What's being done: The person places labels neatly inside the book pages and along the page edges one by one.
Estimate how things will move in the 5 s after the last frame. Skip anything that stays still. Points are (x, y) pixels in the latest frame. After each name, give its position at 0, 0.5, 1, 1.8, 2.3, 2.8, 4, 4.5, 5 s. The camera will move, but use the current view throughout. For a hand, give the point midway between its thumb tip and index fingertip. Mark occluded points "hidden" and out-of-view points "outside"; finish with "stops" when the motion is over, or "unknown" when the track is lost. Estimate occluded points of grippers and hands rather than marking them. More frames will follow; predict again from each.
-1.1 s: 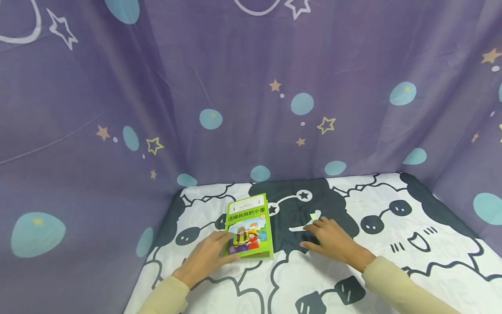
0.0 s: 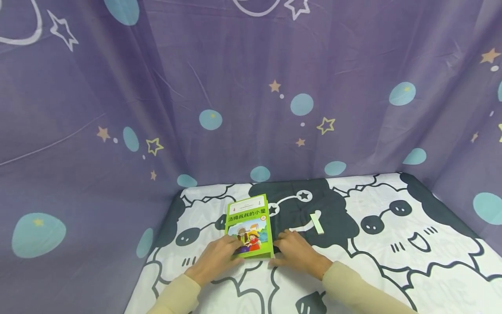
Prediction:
green paperback book: (249, 227) (249, 227) (248, 225) (242, 228) (233, 227) (230, 228) stops
left hand: (238, 252) (237, 253) (233, 251) (222, 252) (221, 252) (222, 246) (218, 248) stops
right hand: (266, 256) (267, 254) (266, 254) (267, 254) (267, 254) (267, 253) (270, 252) (294, 229) (311, 229)

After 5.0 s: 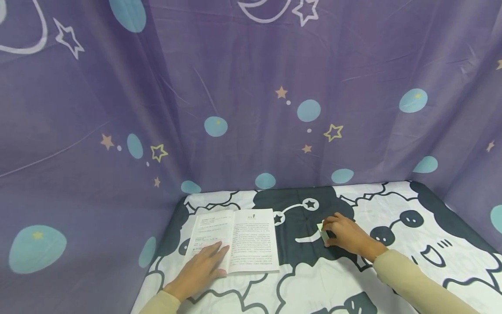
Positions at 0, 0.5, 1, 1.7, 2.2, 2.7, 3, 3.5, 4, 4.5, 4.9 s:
pale green sticky label: hidden hidden hidden hidden hidden hidden hidden hidden (320, 220) (314, 216) (305, 216)
right hand: (318, 239) (319, 240) (318, 235) (316, 227) (316, 226) (314, 225) (315, 223) (316, 222) (314, 220) (306, 217) (301, 217)

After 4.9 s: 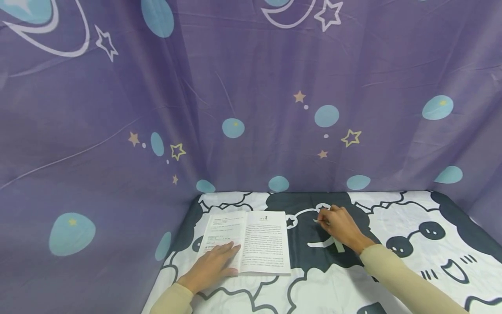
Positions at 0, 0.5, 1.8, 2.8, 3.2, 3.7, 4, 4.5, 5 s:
pale green sticky label: (318, 221) (304, 218) (282, 222) (276, 224) (278, 224) (284, 224) (289, 224) stops
right hand: (314, 221) (300, 219) (277, 222) (276, 227) (277, 227) (285, 229) (302, 231) (321, 234) (331, 242)

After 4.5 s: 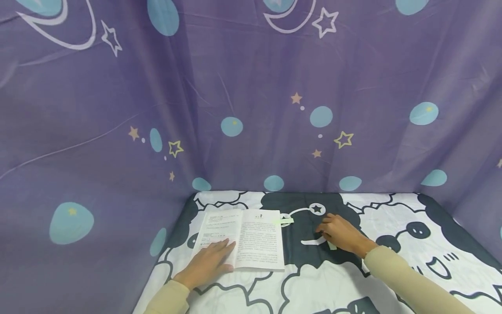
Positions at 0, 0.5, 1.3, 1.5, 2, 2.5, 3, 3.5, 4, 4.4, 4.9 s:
right hand: (314, 232) (323, 239) (327, 244) (328, 242) (323, 238) (321, 234) (323, 232) (321, 231) stops

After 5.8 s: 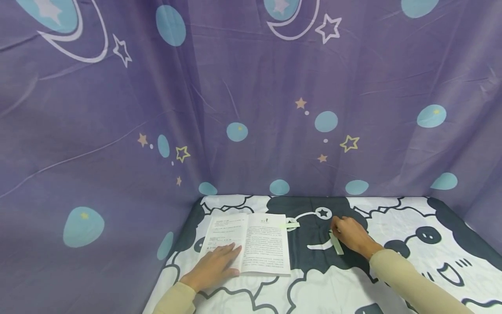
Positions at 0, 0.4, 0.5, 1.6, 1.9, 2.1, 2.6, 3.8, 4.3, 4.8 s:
pale green sticky label: (333, 233) (331, 232) (329, 231) (313, 229) (305, 229) (301, 229) (291, 230) (283, 235) stops
right hand: (328, 230) (325, 231) (324, 231) (309, 229) (302, 230) (297, 229) (289, 231) (277, 236) stops

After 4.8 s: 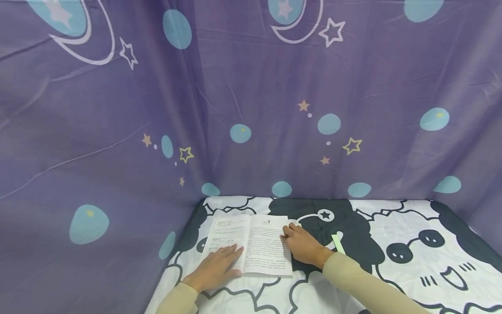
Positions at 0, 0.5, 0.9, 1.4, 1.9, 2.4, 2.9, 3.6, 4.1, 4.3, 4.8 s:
right hand: (280, 239) (286, 238) (307, 237) (321, 239) (332, 250) (334, 252) (335, 248) (328, 240) (330, 238) (331, 238) (328, 234)

